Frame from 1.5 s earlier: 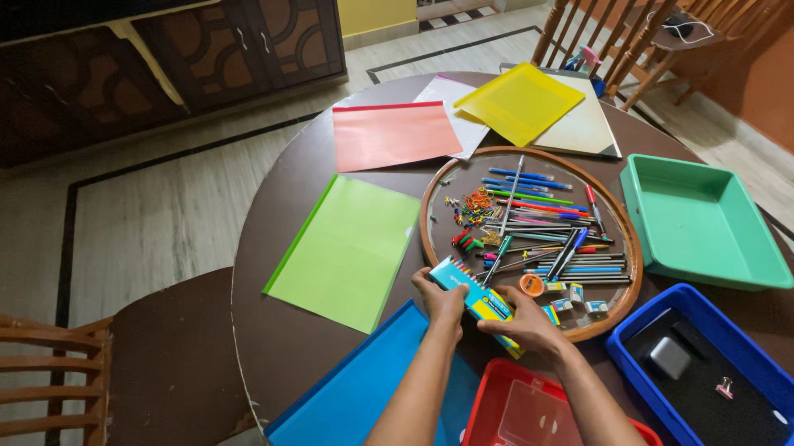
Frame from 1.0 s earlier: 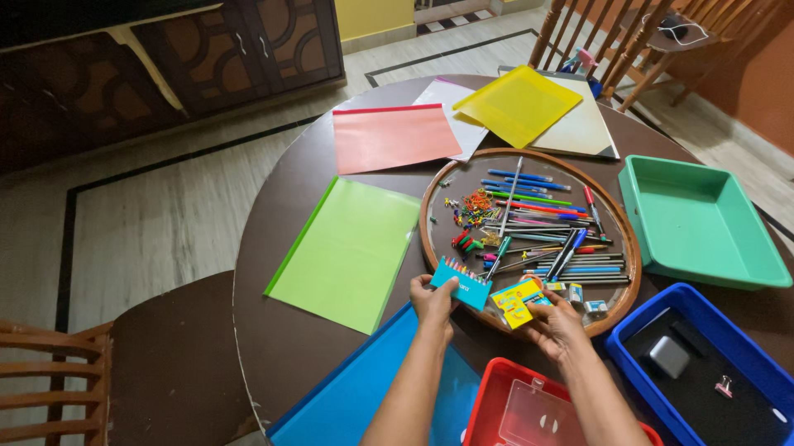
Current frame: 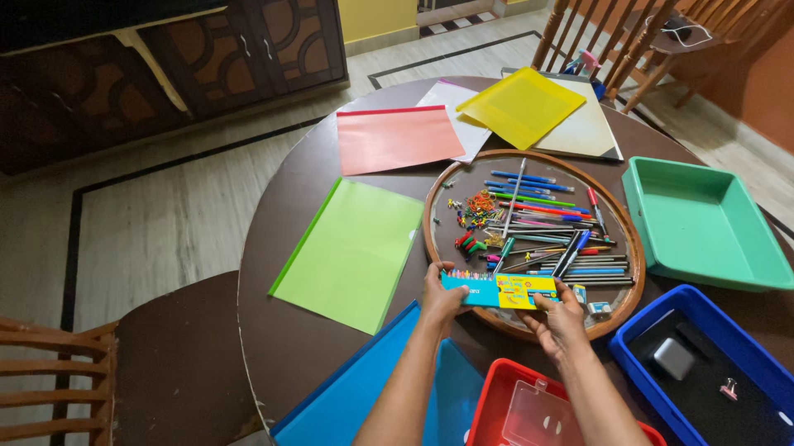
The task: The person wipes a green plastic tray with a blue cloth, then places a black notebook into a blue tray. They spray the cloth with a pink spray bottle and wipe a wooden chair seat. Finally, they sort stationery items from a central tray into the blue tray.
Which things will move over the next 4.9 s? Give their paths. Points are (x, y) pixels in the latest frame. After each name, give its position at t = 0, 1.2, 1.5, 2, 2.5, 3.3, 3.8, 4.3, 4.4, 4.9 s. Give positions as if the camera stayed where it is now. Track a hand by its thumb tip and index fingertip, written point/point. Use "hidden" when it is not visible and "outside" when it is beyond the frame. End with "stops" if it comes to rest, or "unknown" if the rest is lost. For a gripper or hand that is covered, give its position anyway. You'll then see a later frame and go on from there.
yellow crayon box sleeve: (526, 292) (520, 301) (519, 300) (516, 297) (520, 297) (512, 294) (507, 297) (513, 297) (516, 296) (521, 294)
teal inner tray of crayons: (470, 290) (471, 305) (471, 304) (468, 304) (477, 313) (470, 305) (468, 308) (473, 304) stops
left hand: (468, 291)/(453, 265) (480, 297)/(464, 285) (481, 294)/(471, 284) (478, 294)/(468, 285) (486, 304)/(479, 291) (479, 285)/(473, 284) (464, 271)/(464, 291) (480, 283)/(471, 275) (480, 283)/(471, 280) (482, 294)/(475, 289)
right hand: (536, 296)/(547, 279) (530, 305)/(533, 280) (528, 303)/(532, 279) (527, 300)/(536, 281) (519, 298)/(538, 271) (509, 302)/(532, 274) (502, 304)/(528, 272) (513, 303)/(537, 277) (516, 301)/(538, 277) (522, 300)/(546, 275)

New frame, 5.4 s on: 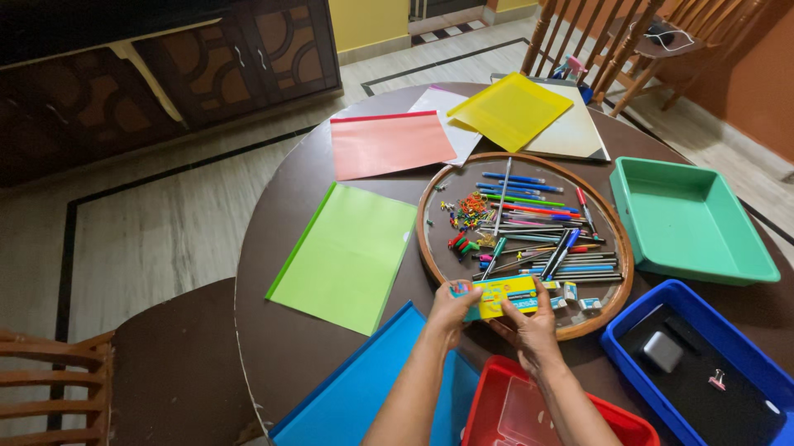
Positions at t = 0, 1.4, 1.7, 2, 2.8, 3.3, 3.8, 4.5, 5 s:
yellow crayon box sleeve: (506, 297) (509, 309) (514, 308) (519, 310) (516, 317) (517, 317) (521, 314) (515, 307) (521, 309)
left hand: (482, 289)/(471, 286) (479, 283)/(486, 278) (484, 284)/(486, 285) (487, 293)/(486, 291) (485, 301)/(480, 298) (485, 303)/(482, 301) (489, 304)/(487, 287) (492, 300)/(482, 288) (491, 293)/(492, 284)
right hand: (504, 303)/(529, 276) (513, 317)/(528, 296) (521, 306)/(533, 289) (527, 304)/(534, 293) (521, 313)/(527, 302) (526, 310)/(529, 301) (535, 306)/(536, 298) (525, 300)/(527, 292) (528, 303)/(530, 298)

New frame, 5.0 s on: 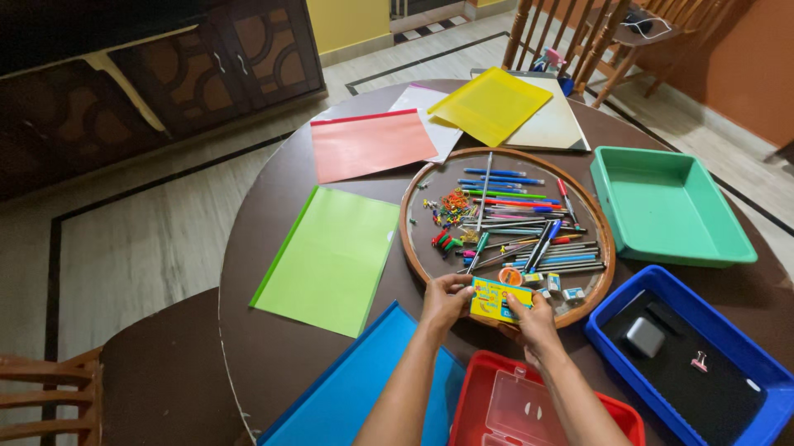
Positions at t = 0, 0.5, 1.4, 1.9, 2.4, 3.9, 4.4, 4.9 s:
yellow crayon box sleeve: (501, 301) (501, 299) (636, 336) (703, 379) (689, 376) (697, 390) stops
left hand: (473, 288)/(474, 278) (476, 291)/(471, 274) (600, 319)/(595, 300) (667, 354)/(662, 340) (669, 366)/(666, 364) (642, 341)/(638, 339) (550, 317)/(549, 313) (513, 296)/(514, 273)
right hand: (509, 296)/(512, 291) (521, 295)/(516, 290) (654, 337)/(648, 329) (718, 390)/(721, 376) (684, 385)/(691, 375) (634, 327)/(636, 315) (554, 310)/(553, 299) (522, 303)/(524, 288)

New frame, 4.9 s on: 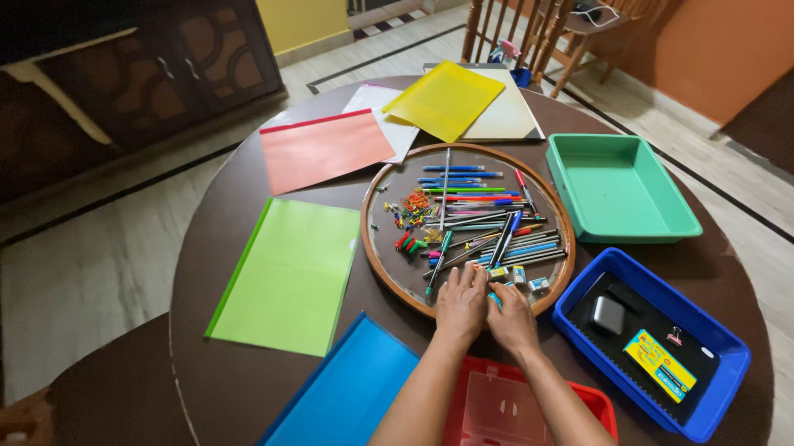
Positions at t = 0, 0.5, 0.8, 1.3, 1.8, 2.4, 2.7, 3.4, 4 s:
left hand: (481, 294)/(481, 270) (476, 297)/(477, 283) (479, 295)/(479, 284) (572, 309)/(573, 297) (657, 333)/(666, 321) (656, 332)/(663, 325) (656, 340)/(666, 307) (619, 323)/(624, 299) (607, 327)/(614, 303)
right hand: (492, 299)/(493, 283) (480, 302)/(485, 279) (481, 304)/(486, 277) (570, 319)/(576, 293) (659, 342)/(667, 314) (671, 349)/(673, 323) (670, 345)/(677, 321) (651, 338)/(656, 319) (648, 349)/(669, 320)

